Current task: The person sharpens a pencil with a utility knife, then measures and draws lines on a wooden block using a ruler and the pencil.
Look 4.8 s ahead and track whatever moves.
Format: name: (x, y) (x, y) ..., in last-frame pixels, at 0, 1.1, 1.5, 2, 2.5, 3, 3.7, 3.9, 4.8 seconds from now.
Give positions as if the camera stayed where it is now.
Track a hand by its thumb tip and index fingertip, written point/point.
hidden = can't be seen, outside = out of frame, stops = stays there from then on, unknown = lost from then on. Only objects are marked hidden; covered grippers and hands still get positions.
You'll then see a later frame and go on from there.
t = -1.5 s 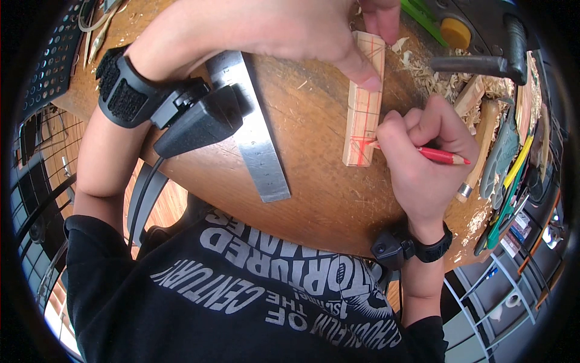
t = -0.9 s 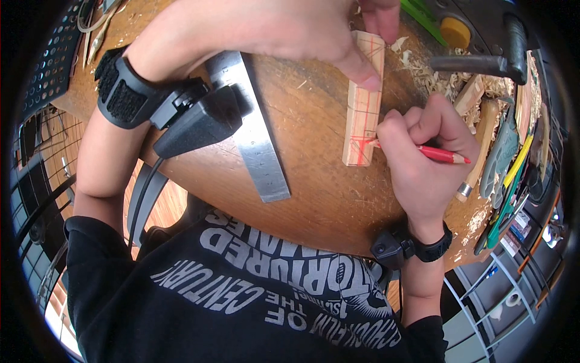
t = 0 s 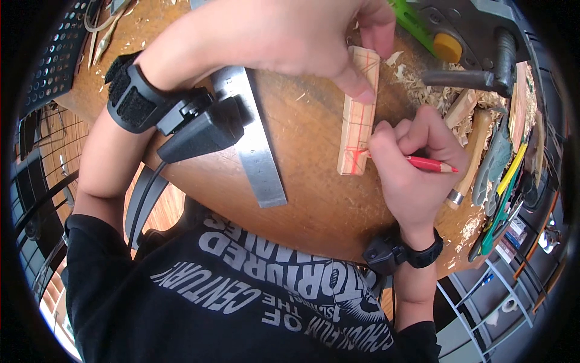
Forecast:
red pencil: (411, 161) (423, 169) (412, 171) (408, 167) (433, 165) (414, 172) (419, 176) (417, 173) (416, 171)
left hand: (373, 103)/(387, 56) (366, 93)/(379, 53) (367, 94)/(380, 52) (367, 93)/(378, 52) (368, 92)/(377, 50) (364, 92)/(373, 50) (356, 87)/(361, 44) (355, 89)/(357, 45) (356, 88)/(357, 49)
right hand: (381, 129)/(409, 158) (389, 130)/(419, 163) (384, 132)/(412, 167) (385, 135)/(410, 166) (408, 123)/(430, 154) (392, 134)/(416, 173) (397, 138)/(419, 174) stops

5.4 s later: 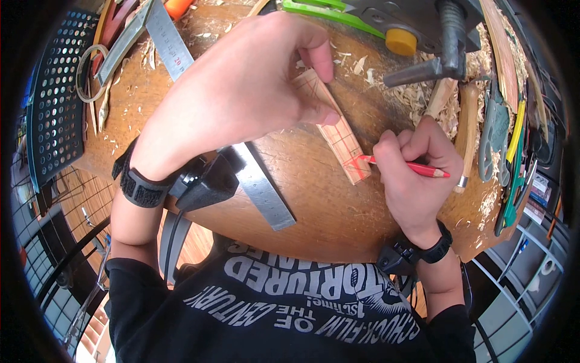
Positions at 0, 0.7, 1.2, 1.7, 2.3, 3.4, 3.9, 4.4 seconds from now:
red pencil: (405, 166) (404, 168) (407, 167) (417, 161) (412, 166) (398, 167) stops
right hand: (384, 136)/(410, 166) (379, 138)/(407, 168) (381, 137)/(407, 166) (395, 132)/(419, 160) (383, 134)/(412, 164) (371, 141)/(403, 167) stops

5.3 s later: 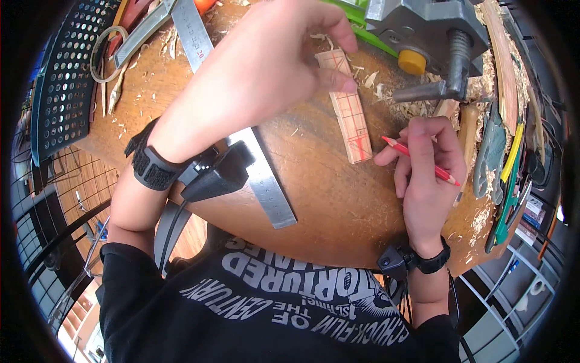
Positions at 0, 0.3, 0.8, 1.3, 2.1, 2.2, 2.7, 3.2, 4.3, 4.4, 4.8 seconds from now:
wooden block with drawn lines: (347, 106) (343, 107) (339, 129) (336, 132) (331, 134) stops
red pencil: (421, 162) (414, 161) (399, 181) (381, 168) stops
left hand: (354, 96)/(346, 48) (350, 105)/(349, 57) (342, 119)/(354, 70) (347, 132)/(361, 79) (344, 141)/(357, 73) (343, 141)/(356, 73) (345, 139)/(360, 73) (345, 139)/(359, 71) (337, 138)/(360, 73) (348, 139)/(367, 68) (344, 140)/(364, 72)
right hand: (416, 123)/(406, 136) (403, 126)/(400, 139) (371, 150)/(401, 171) (355, 140)/(389, 165) stops

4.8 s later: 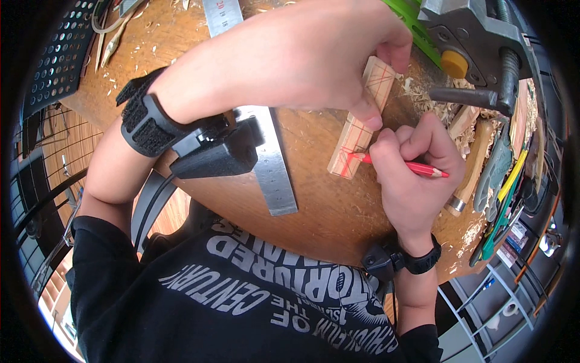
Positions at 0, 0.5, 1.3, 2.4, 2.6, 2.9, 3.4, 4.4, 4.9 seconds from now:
red pencil: (401, 164) (401, 164) (404, 164) (401, 181) (402, 180) (404, 178) (402, 178) (416, 179) (409, 180)
left hand: (378, 128)/(410, 62) (381, 121)/(417, 61) (387, 131)/(415, 64) (375, 126)/(387, 62) (378, 127)/(390, 64) (377, 128)/(385, 62) (375, 126)/(381, 61) (359, 112)/(362, 65) (362, 119)/(358, 78)
right hand: (377, 133)/(408, 166) (378, 132)/(408, 165) (381, 130)/(409, 160) (384, 150)/(412, 183) (383, 148)/(412, 182) (388, 147)/(414, 180) (384, 148)/(412, 181) (397, 145)/(424, 177) (391, 149)/(414, 184)

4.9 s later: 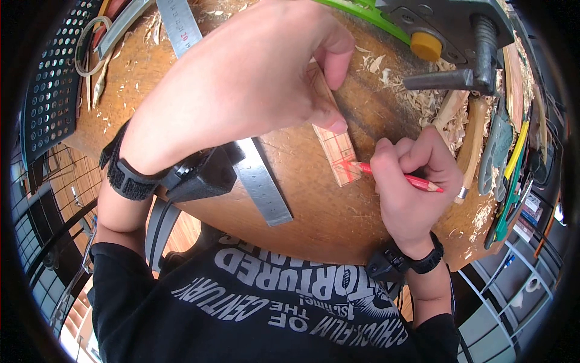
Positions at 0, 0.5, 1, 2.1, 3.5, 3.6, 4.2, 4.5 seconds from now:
left hand: (337, 122)/(324, 82) (340, 122)/(328, 81) (338, 121)/(330, 85) (357, 123)/(350, 94) (351, 118)/(339, 91) (353, 117)/(340, 90) (351, 119)/(339, 92) (355, 115)/(340, 91)
right hand: (376, 147)/(403, 180) (379, 146)/(408, 177) (382, 139)/(411, 170) (372, 153)/(405, 184) (371, 153)/(403, 184) (373, 152)/(405, 182) (371, 154)/(402, 184) (370, 154)/(401, 185)

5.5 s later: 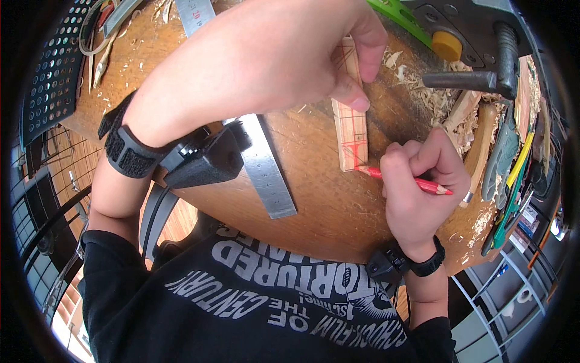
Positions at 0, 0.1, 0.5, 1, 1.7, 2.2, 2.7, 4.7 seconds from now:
left hand: (379, 112)/(367, 83) (376, 111)/(365, 83) (372, 112)/(360, 83) (373, 107)/(366, 79) (371, 105)/(367, 71) (371, 105)/(370, 70) stops

